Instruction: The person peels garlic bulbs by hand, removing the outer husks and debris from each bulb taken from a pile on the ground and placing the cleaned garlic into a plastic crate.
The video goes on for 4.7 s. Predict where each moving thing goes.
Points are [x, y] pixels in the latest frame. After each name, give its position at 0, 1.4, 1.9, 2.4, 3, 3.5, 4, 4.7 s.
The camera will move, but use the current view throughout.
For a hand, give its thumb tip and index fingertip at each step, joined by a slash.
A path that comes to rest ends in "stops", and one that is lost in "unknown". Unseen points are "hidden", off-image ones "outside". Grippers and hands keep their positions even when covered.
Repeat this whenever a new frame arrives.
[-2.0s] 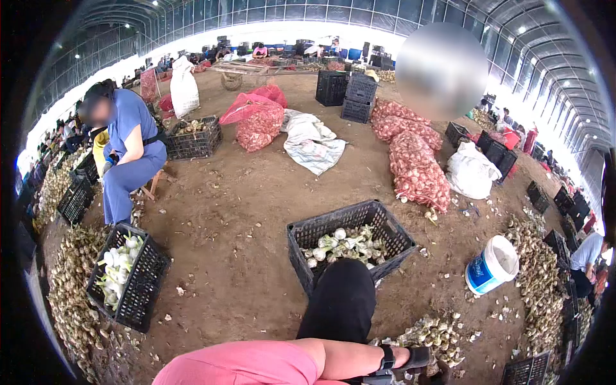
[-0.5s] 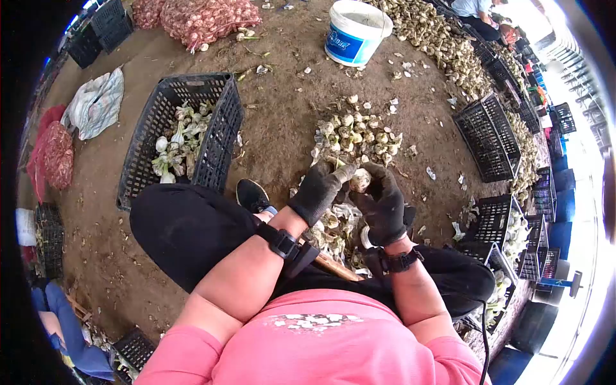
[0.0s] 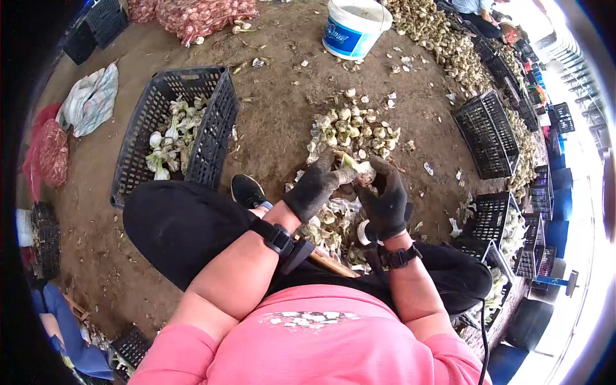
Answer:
garlic bulb: [363, 172] [363, 195] [359, 187] [348, 186] [349, 191] [351, 185] [358, 184] hidden
left hand: [353, 169]/[358, 157] [322, 190]/[320, 189] [360, 200]/[366, 175] [345, 201]/[353, 175] [344, 201]/[351, 178] [346, 200]/[355, 173] [352, 197]/[368, 172] [358, 208]/[364, 195]
right hand: [358, 181]/[371, 162] [380, 180]/[357, 180] [369, 185]/[361, 174] [359, 188]/[360, 191] [363, 188]/[366, 192] [355, 194]/[359, 197] [366, 201]/[364, 192] [506, 218]/[501, 215]

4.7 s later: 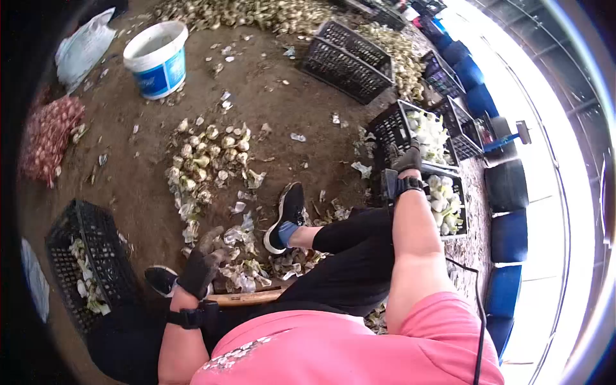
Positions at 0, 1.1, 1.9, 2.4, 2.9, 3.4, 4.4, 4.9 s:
garlic bulb: hidden [202, 184] [191, 246] [194, 238] [188, 234] [204, 219] [182, 251] [193, 238]
left hand: [222, 250]/[223, 231] [187, 233]/[187, 225] [183, 236]/[184, 229] [187, 247]/[183, 221] [178, 245]/[169, 212] [188, 249]/[188, 233] [192, 243]/[184, 229] [189, 249]/[193, 226]
right hand: [402, 134]/[396, 133] [200, 181]/[197, 165] [191, 257]/[171, 221] [198, 244]/[183, 209] [198, 221]/[189, 210] [205, 216]/[195, 214] [188, 243]/[174, 231] [198, 233]/[191, 220]

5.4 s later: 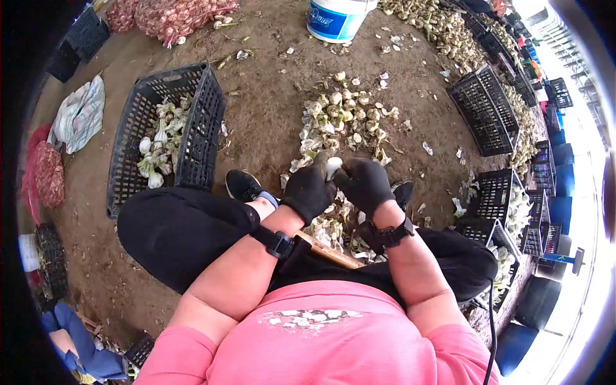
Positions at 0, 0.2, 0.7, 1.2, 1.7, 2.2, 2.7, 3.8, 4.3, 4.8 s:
garlic bulb: [334, 167] [336, 168] [352, 174] hidden hidden hidden hidden hidden hidden hidden
garlic bulb with long stem: hidden hidden hidden hidden hidden [371, 146] [328, 158] hidden hidden hidden
garlic bulb: hidden hidden hidden hidden hidden hidden hidden hidden [317, 131] [331, 152]
left hand: [327, 178]/[327, 155] [333, 180]/[337, 158] [342, 189]/[352, 160] [353, 191]/[352, 168] [328, 179]/[330, 156] [327, 180]/[327, 168] [314, 147]/[322, 146] [320, 144]/[319, 133] [307, 154]/[303, 138] [330, 150]/[328, 136]
right hand: [334, 173]/[344, 172] [347, 165]/[342, 170] [378, 159]/[366, 162] [515, 202]/[507, 194] [360, 158]/[362, 157] [371, 141]/[375, 138] [343, 155]/[334, 156] [316, 119]/[321, 112] [327, 130]/[327, 127] [330, 160]/[332, 139]

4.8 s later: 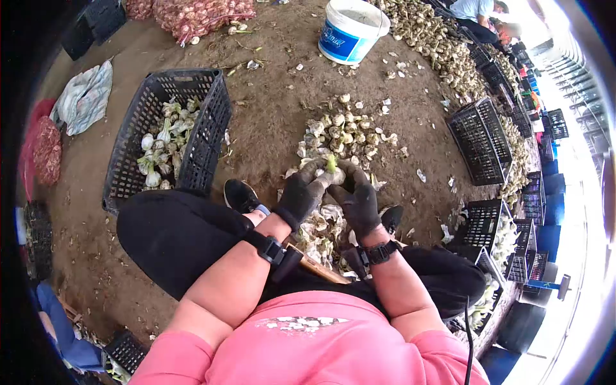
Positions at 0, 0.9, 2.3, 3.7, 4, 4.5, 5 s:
garlic bulb: [333, 175] [339, 180] [332, 181] [338, 186] [339, 184] [339, 191] [346, 181]
left hand: [332, 173]/[331, 159] [324, 179]/[335, 156] [330, 196]/[333, 167] [329, 177]/[336, 174] [322, 177]/[330, 157] [319, 181]/[332, 183] [342, 187]/[350, 173]
right hand: [332, 182]/[335, 162] [347, 178]/[340, 169] [332, 188]/[338, 192] [333, 194]/[340, 171] [353, 176]/[340, 170] [355, 178]/[339, 174] [356, 183]/[353, 166]

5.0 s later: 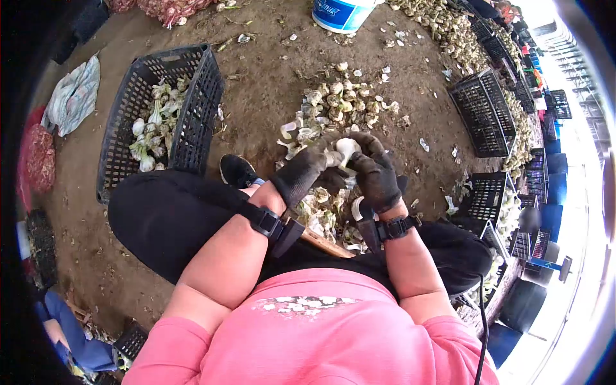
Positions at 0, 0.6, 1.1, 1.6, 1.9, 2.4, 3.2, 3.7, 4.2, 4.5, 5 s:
garlic bulb: [347, 148] [329, 151] [337, 156] [343, 158] [357, 161] [440, 187] hidden hidden hidden hidden hidden
garlic bulb: hidden hidden hidden hidden hidden hidden hidden [339, 158] [350, 160] [349, 161] [357, 166]
left hand: [343, 154]/[351, 140] [329, 166]/[333, 142] [334, 169]/[348, 139] [334, 169]/[351, 148] [352, 173]/[364, 158] [376, 197]/[376, 196] [327, 171]/[328, 160] [338, 156]/[341, 148] [348, 149]/[347, 151] [343, 156]/[347, 147] [342, 169]/[361, 151]
right hand: [358, 150]/[354, 133] [338, 156]/[344, 158] [349, 159]/[351, 150] [365, 159]/[362, 158] [374, 155]/[375, 151] [445, 181]/[442, 177] [371, 115]/[370, 115] [383, 126]/[380, 117] [352, 169]/[358, 149] [356, 167]/[356, 153] [368, 153]/[353, 149]

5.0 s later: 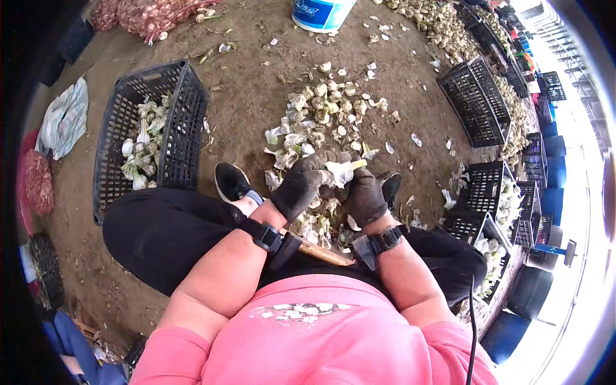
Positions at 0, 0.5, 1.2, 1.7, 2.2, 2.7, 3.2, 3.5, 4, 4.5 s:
garlic bulb: [340, 172] [342, 168] [346, 177] [408, 171] hidden hidden hidden hidden hidden hidden
garlic bulb: hidden hidden hidden hidden hidden hidden [333, 151] [336, 160] [343, 162] [340, 172]
left hand: [324, 178]/[344, 157] [337, 173]/[337, 154] [338, 190]/[353, 163] [340, 194]/[347, 166] [311, 185]/[311, 174] [309, 168]/[305, 149] [330, 151]/[336, 135] [322, 152]/[328, 146] [331, 161]/[339, 148] [328, 179]/[347, 151]
right hand: [351, 158]/[335, 155] [353, 164]/[348, 156] [335, 175]/[332, 172] [412, 168]/[409, 160] [424, 125]/[422, 121] [346, 119]/[350, 116] [356, 143]/[358, 130] [330, 166]/[337, 144] [339, 172]/[347, 145] [355, 155]/[338, 151]

